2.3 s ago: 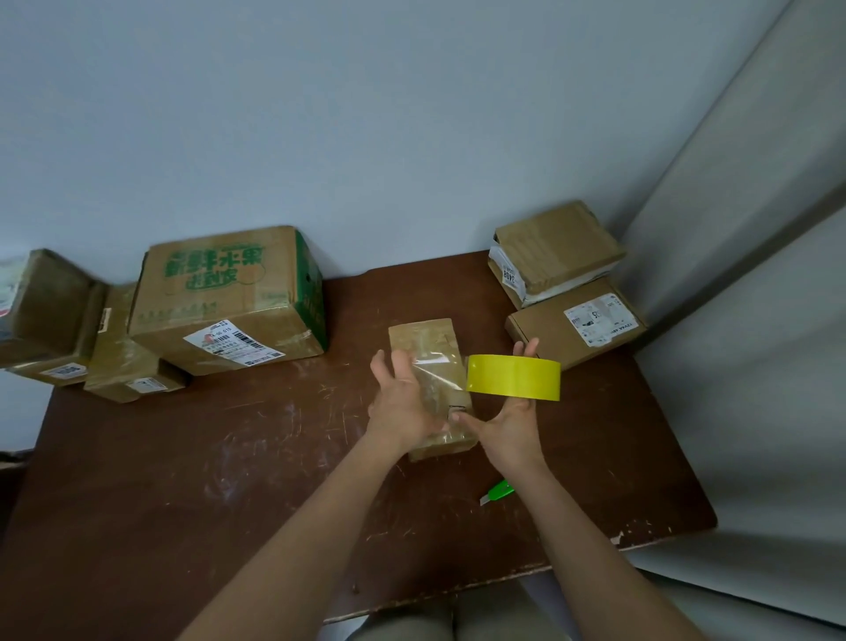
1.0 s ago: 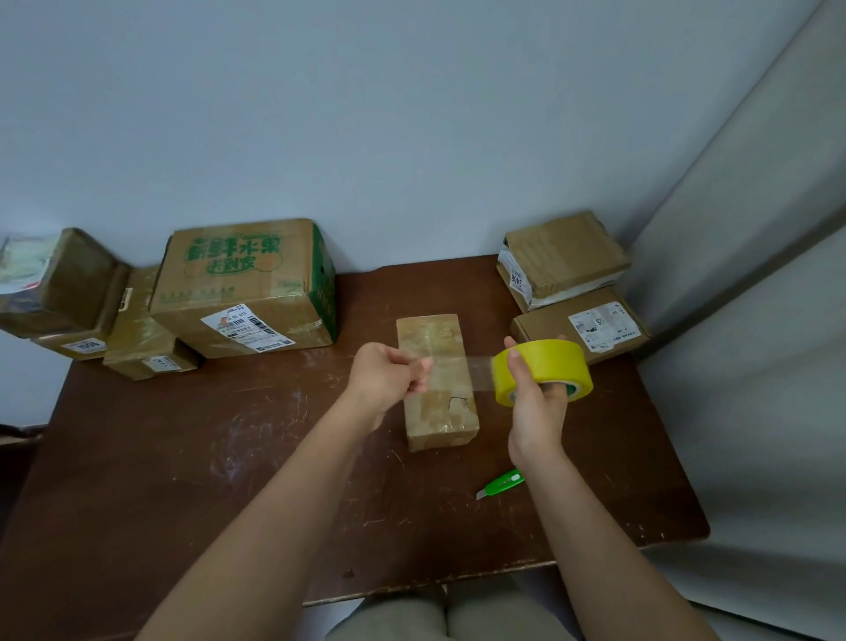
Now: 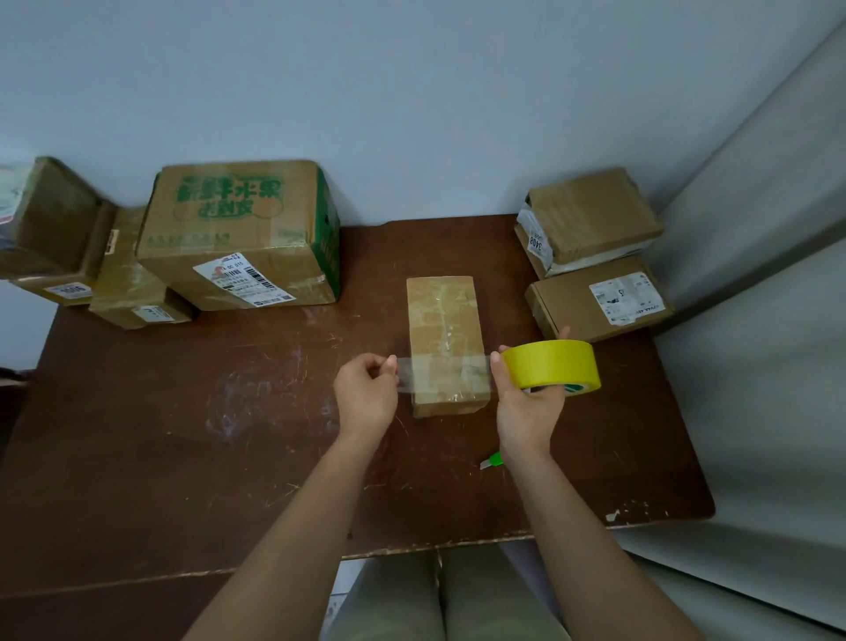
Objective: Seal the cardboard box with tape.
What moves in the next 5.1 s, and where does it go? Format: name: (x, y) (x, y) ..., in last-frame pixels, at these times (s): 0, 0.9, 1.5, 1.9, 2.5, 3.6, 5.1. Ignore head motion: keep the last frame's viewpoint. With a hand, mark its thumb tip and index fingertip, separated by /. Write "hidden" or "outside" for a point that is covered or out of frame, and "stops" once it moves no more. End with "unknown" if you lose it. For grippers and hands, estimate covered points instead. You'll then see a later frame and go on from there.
small taped cardboard box: (447, 344) (447, 344) (446, 343) (444, 342) (445, 339) (427, 343) (398, 368)
yellow tape roll: (550, 366) (535, 369) (535, 368) (532, 369) (531, 369) (518, 361) (502, 333)
left hand: (387, 354)/(398, 372) (402, 367)/(385, 347) (400, 332)/(404, 338) (413, 331)/(406, 353) (449, 313)/(402, 300) (466, 329)/(393, 296) (377, 375)/(342, 315)
right hand: (493, 355)/(571, 328) (482, 362)/(548, 335) (483, 360)/(547, 332) (481, 362)/(545, 334) (480, 363)/(542, 336) (512, 335)/(530, 319) (449, 344)/(503, 296)

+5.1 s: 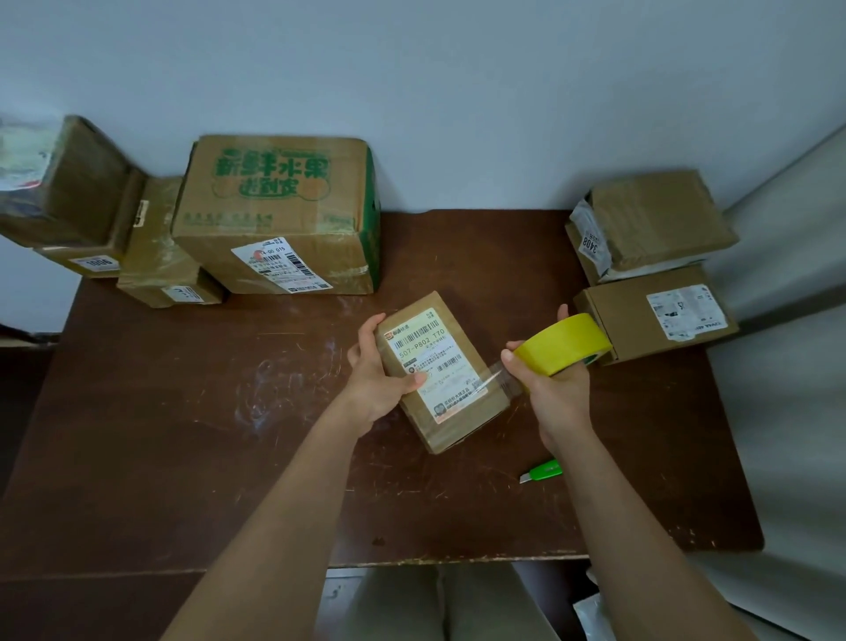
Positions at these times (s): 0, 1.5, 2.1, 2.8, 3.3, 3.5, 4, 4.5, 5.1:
small taped cardboard box: (442, 371) (436, 365) (431, 365) (472, 358) (474, 368) (472, 367) (472, 366) (470, 365) (465, 368)
yellow tape roll: (562, 345) (542, 353) (542, 354) (561, 348) (575, 326) (581, 321) (568, 328) (551, 335) (551, 335)
left hand: (421, 379)/(386, 311) (475, 346)/(409, 329) (471, 342)/(407, 322) (478, 302)/(418, 303) (466, 328)/(406, 312) (465, 330)/(405, 312) (465, 330)/(407, 312) (464, 328)/(405, 311) (510, 341)/(442, 320)
right hand: (502, 353)/(564, 304) (493, 362)/(508, 337) (495, 359)/(491, 351) (506, 367)/(489, 356) (525, 341)/(553, 279) (537, 327)/(563, 277) (531, 329)/(552, 289) (511, 352)/(528, 315) (511, 354)/(519, 325)

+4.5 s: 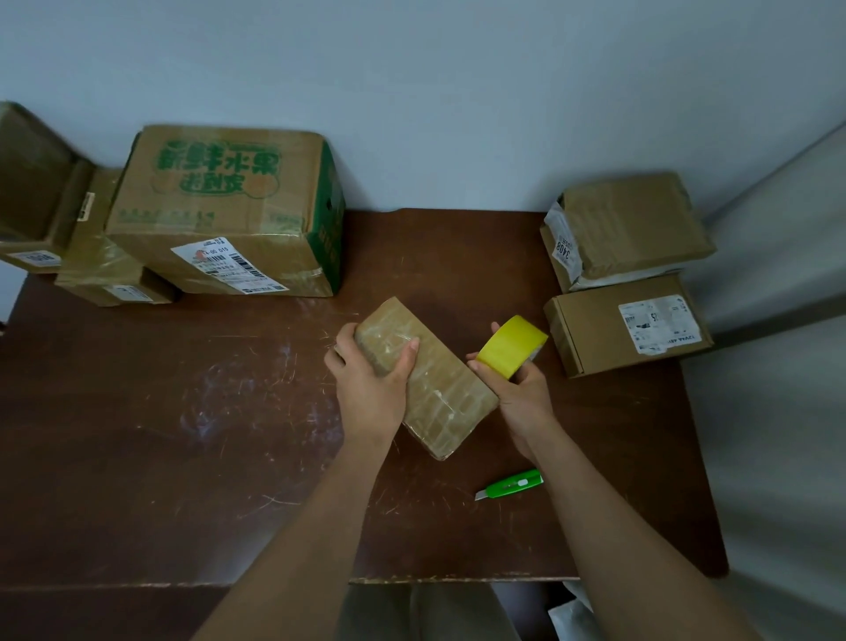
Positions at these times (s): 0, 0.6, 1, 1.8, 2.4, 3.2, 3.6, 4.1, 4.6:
small taped cardboard box: (423, 378) (414, 381) (408, 372) (406, 371) (400, 374) stops
yellow tape roll: (512, 348) (512, 348) (513, 348) (472, 376) (506, 349) (507, 347) (510, 347) (517, 341) (514, 347)
left hand: (417, 339)/(357, 318) (464, 354)/(396, 329) (454, 341)/(406, 309) (386, 338)/(354, 304) (370, 340)/(344, 336) stops
right hand: (468, 364)/(490, 325) (468, 366)/(479, 335) (471, 367)/(479, 336) (422, 379)/(413, 360) (433, 381)/(496, 296) (457, 355)/(505, 305) (458, 358)/(506, 307) (462, 353)/(517, 301) (460, 357)/(511, 309)

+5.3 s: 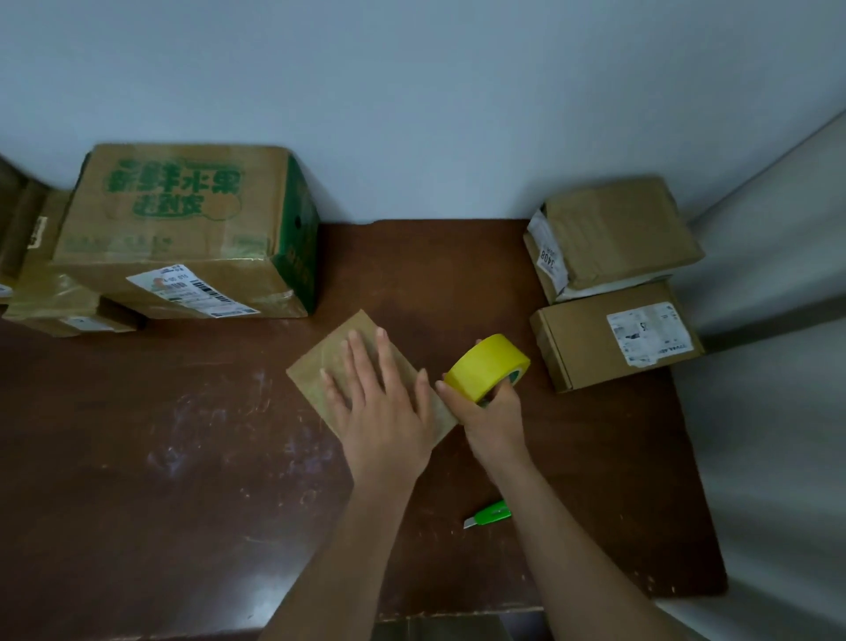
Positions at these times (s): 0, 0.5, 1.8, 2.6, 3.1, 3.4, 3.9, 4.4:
small taped cardboard box: (371, 391) (369, 393) (374, 430) stops
yellow tape roll: (486, 370) (493, 375) (481, 368) (468, 365) (472, 361) (474, 360) (473, 356) (467, 353)
green utility knife: (492, 514) (492, 514) (531, 428) (533, 442) (507, 431) (496, 424) (525, 438) (534, 455)
left hand: (410, 367)/(371, 331) (421, 368)/(387, 330) (472, 376)/(456, 351) (468, 369)/(457, 367) (463, 370)/(452, 359) (464, 364)/(455, 351) (465, 362)/(457, 356) (460, 358)/(452, 357)
right hand: (437, 383)/(461, 371) (446, 384)/(454, 387) (504, 423)/(500, 429) (517, 453)/(522, 442) (512, 433)/(514, 437) (503, 425)/(503, 425) (528, 445)/(524, 434) (456, 399)/(450, 408)

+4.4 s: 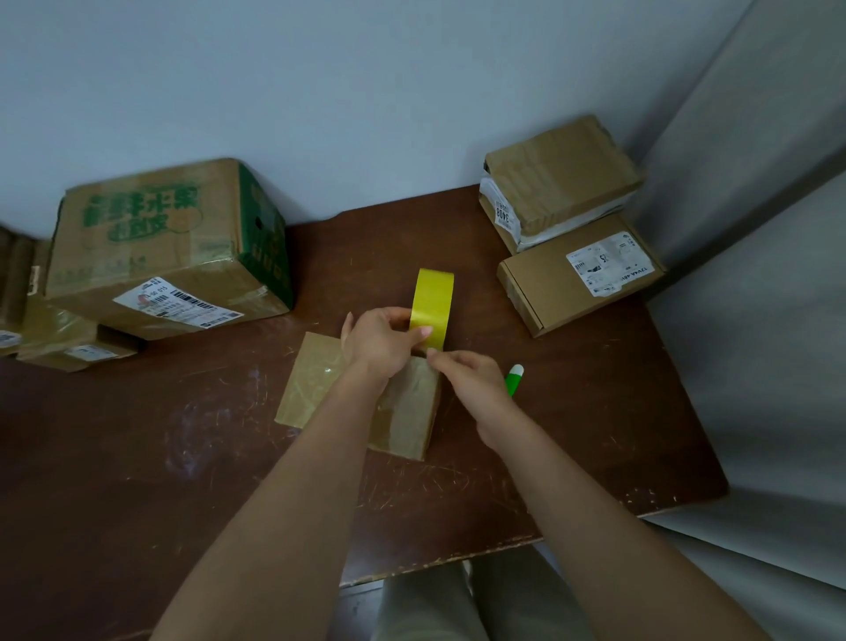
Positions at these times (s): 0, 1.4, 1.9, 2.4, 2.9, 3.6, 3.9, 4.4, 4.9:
small taped cardboard box: (361, 395) (361, 395) (361, 395) (361, 395) (361, 395) (361, 395) (361, 395) (375, 379) (397, 386)
yellow tape roll: (431, 309) (415, 292) (508, 298) (632, 370) (609, 391) (603, 397) (610, 395) stops
left hand: (427, 316)/(421, 317) (417, 312)/(411, 299) (494, 332)/(499, 298) (572, 423)/(569, 417) (557, 434)/(549, 437) (546, 374)/(534, 399) (397, 299)/(373, 293) (322, 299)/(295, 314) (347, 324)/(334, 323)
right hand: (427, 351)/(423, 361) (414, 353)/(415, 350) (498, 270)/(486, 273) (589, 398)/(606, 370) (569, 414)/(587, 404) (649, 397)/(657, 411) (545, 361)/(546, 342) (468, 323)/(439, 333) (493, 340)/(463, 335)

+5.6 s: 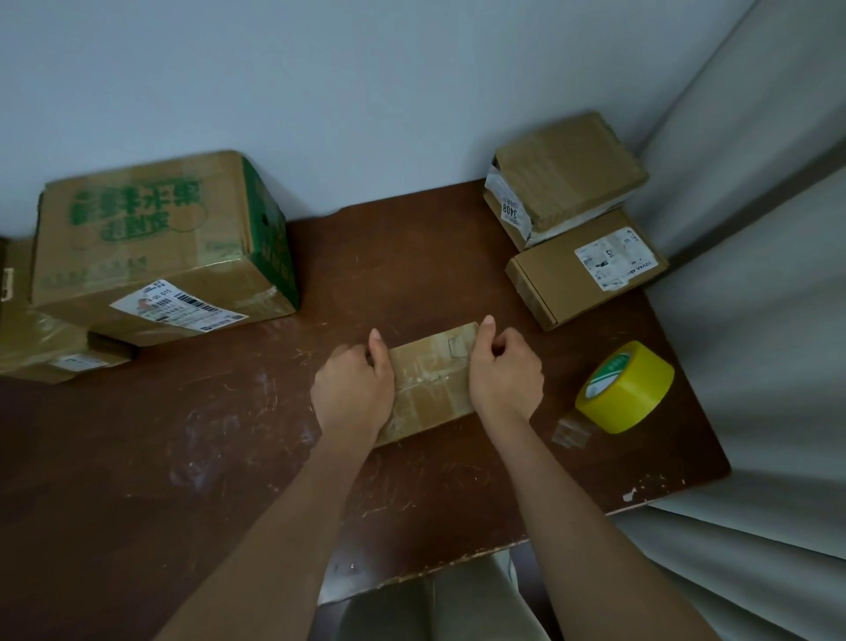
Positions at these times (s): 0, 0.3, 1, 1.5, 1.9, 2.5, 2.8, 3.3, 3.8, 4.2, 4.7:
small taped cardboard box: (423, 382) (427, 382) (425, 388) (422, 359) (423, 390) (402, 378) (403, 378) (428, 358) stops
left hand: (371, 330)/(374, 373) (368, 326)/(375, 377) (373, 327)/(378, 379) (347, 327)/(355, 315) (368, 350)/(370, 343) (350, 344)/(351, 294) (351, 349)/(341, 310) (385, 354)/(347, 333) (366, 347)/(336, 336) (520, 440)/(526, 436) (573, 431)/(571, 402)
right hand: (493, 318)/(487, 354) (527, 305)/(493, 346) (454, 299)/(469, 311) (514, 329)/(503, 347) (431, 333)/(455, 368) (444, 355)/(441, 381) (462, 324)/(448, 336) (462, 307)/(479, 299) (611, 288)/(599, 287) (657, 359)/(620, 379) (599, 399)/(592, 391)

